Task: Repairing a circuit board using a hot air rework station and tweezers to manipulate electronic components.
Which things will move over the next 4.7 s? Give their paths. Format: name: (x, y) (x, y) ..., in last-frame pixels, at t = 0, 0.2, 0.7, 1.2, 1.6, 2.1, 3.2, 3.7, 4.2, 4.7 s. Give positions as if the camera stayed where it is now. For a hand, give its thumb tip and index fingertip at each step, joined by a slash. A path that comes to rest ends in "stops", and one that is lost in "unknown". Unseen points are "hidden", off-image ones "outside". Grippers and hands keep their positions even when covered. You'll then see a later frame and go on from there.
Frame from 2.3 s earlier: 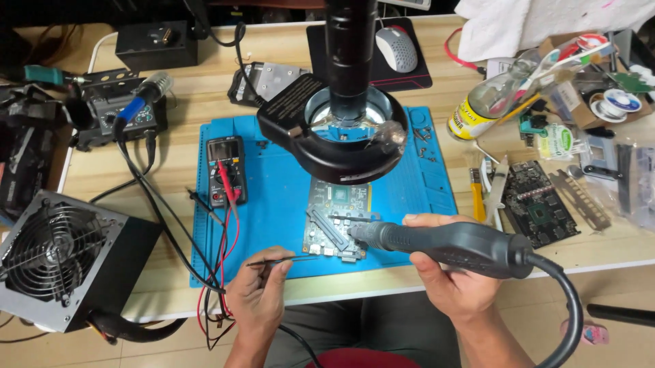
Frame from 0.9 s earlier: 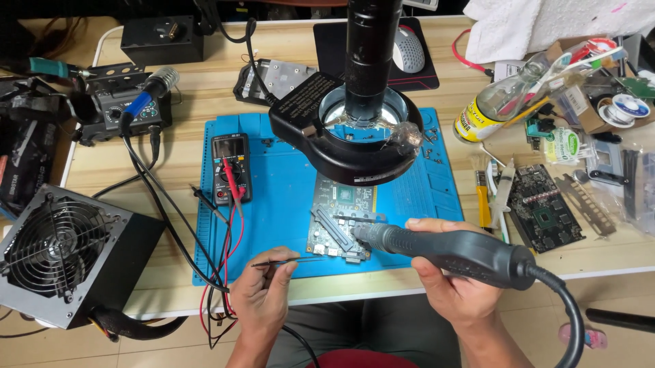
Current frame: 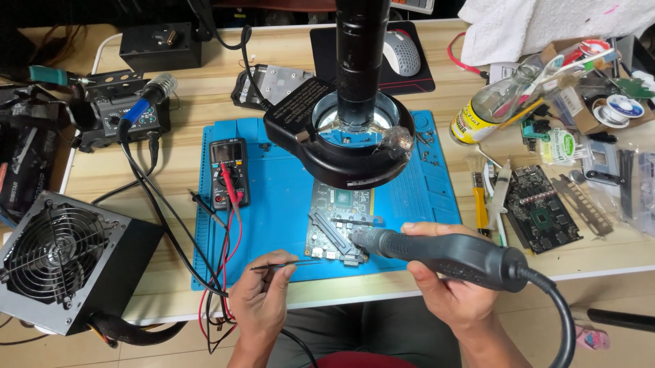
black hot air gun: (443, 254) (445, 252) (444, 252) (445, 252) (444, 252) (443, 250) (446, 249) (445, 249) (453, 248) (458, 251)
thin black tweezers: (283, 264) (283, 264) (282, 265) (280, 264) (280, 265) (281, 264) (280, 266) (282, 265) (271, 262) (316, 227)
left hand: (291, 268)/(285, 258) (291, 268)/(284, 259) (290, 266)/(285, 257) (289, 267)/(283, 258) (290, 267)/(283, 258) (289, 267)/(282, 258) (289, 267)/(282, 257) (290, 267)/(282, 258) (296, 253)/(291, 241) (328, 230)/(327, 222)
right hand: (413, 263)/(417, 233) (414, 263)/(416, 231) (413, 264)/(434, 226) (415, 263)/(427, 229) (414, 263)/(419, 233) (414, 262)/(418, 233) (416, 260)/(418, 231) (416, 260)/(418, 231) (423, 259)/(423, 229) (427, 262)/(453, 228)

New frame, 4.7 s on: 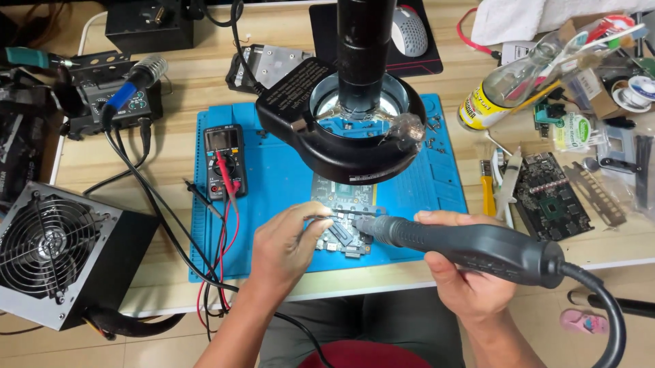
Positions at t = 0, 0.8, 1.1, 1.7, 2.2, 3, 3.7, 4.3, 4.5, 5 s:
black hot air gun: (466, 245) (463, 247) (464, 247) (463, 246) (463, 245) (459, 244) (457, 244) (458, 246) (479, 260) (492, 283)
thin black tweezers: (315, 218) (325, 220) (327, 219) (330, 217) (331, 217) (330, 217) (330, 217) (329, 218) (321, 220) (279, 210)
left hand: (327, 221)/(326, 213) (336, 221)/(336, 216) (335, 222)/(336, 216) (336, 220)/(337, 215) (337, 219)/(338, 215) (338, 219)/(339, 215) (339, 220)/(338, 213) (339, 220)/(338, 215) (329, 222)/(328, 215) (291, 212)/(288, 202)
right hand: (432, 256)/(460, 221) (432, 258)/(439, 222) (433, 259)/(449, 220) (431, 258)/(446, 221) (430, 257)/(438, 223) (427, 257)/(446, 219) (424, 257)/(448, 219) (426, 259)/(450, 220) (447, 270)/(465, 232) (486, 305)/(539, 292)

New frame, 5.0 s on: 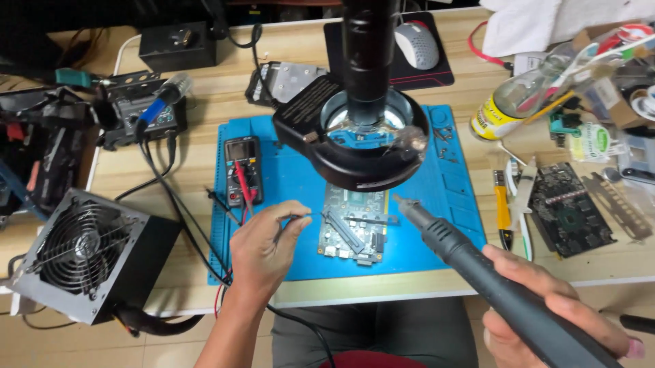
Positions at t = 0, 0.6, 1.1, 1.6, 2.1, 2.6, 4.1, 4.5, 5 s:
black hot air gun: (501, 291) (504, 288) (493, 289) (486, 291) (486, 292) (484, 289) (475, 258) (470, 256) (468, 250)
thin black tweezers: (294, 217) (297, 167) (290, 159) (288, 159) (287, 160) (279, 158) (341, 218) (336, 225) (285, 243)
left hand: (305, 219)/(303, 210) (299, 167)/(300, 166) (294, 154)/(295, 147) (294, 155)/(294, 149) (295, 155)/(295, 147) (291, 156)/(291, 143) (344, 222)/(343, 215) (345, 230)/(345, 221) (290, 246)/(285, 236)
right hand: (496, 313)/(549, 300) (503, 308)/(568, 306) (483, 311)/(540, 300) (472, 311)/(526, 298) (472, 309)/(524, 298) (473, 312)/(525, 294) (442, 274)/(462, 233) (439, 271)/(461, 232) (436, 264)/(438, 231)

